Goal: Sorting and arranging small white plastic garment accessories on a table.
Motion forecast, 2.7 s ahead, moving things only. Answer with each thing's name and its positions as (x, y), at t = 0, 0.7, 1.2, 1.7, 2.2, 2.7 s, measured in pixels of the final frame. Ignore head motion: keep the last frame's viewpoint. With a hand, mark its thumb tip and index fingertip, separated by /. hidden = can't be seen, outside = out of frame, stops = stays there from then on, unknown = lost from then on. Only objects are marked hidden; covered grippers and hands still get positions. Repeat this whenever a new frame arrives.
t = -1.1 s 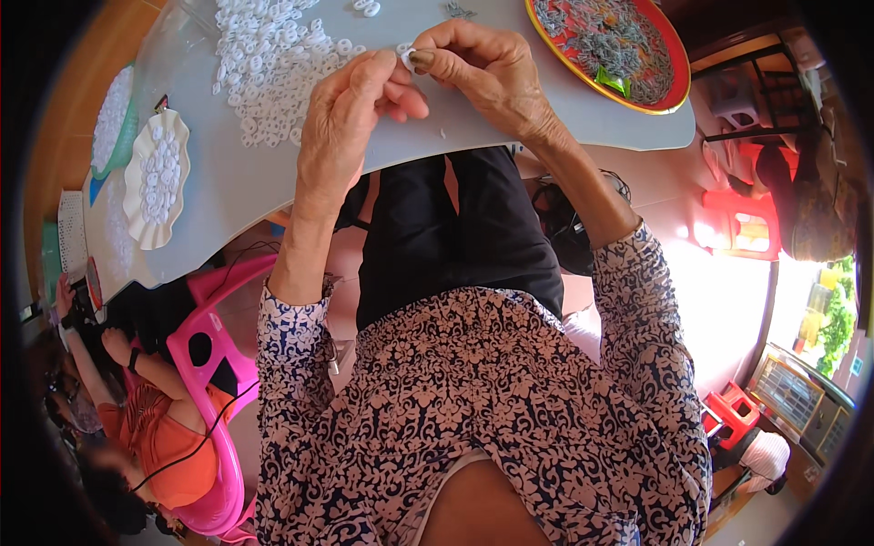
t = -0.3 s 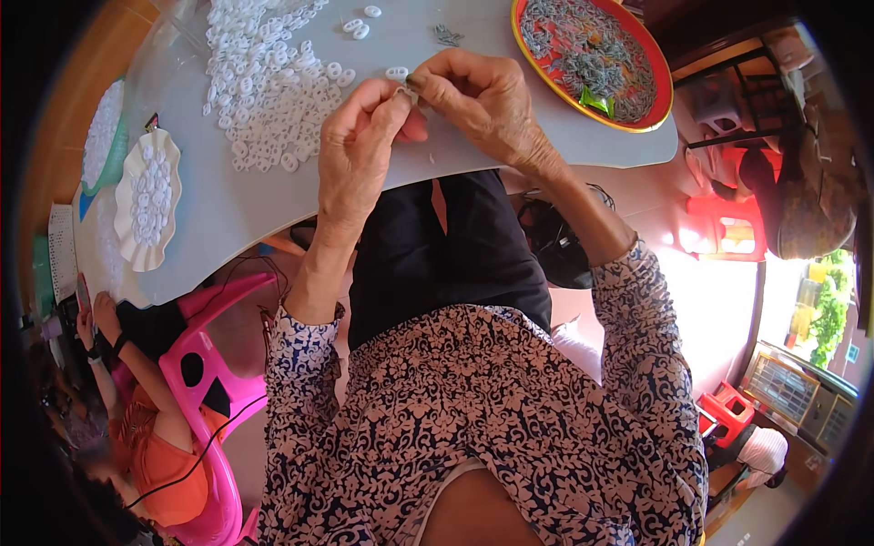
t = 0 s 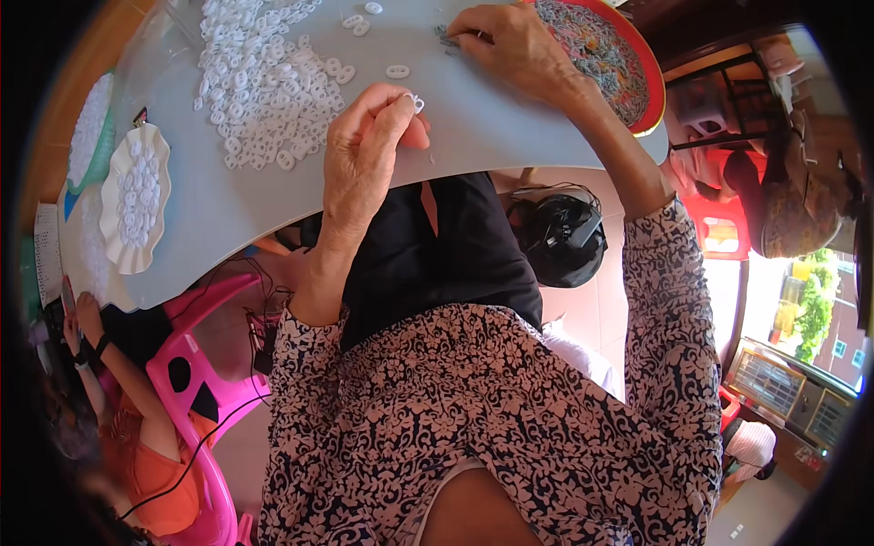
left hand: (408, 101)/(420, 108) (421, 109)/(424, 116) (423, 108)/(424, 118) (425, 110)/(425, 117) (425, 107)/(425, 116) (418, 109)/(420, 115)
right hand: (461, 37)/(455, 31) (452, 49)/(454, 45) (448, 42)/(469, 42) (445, 46)/(453, 42) (448, 48)/(452, 43) (438, 73)/(427, 73)

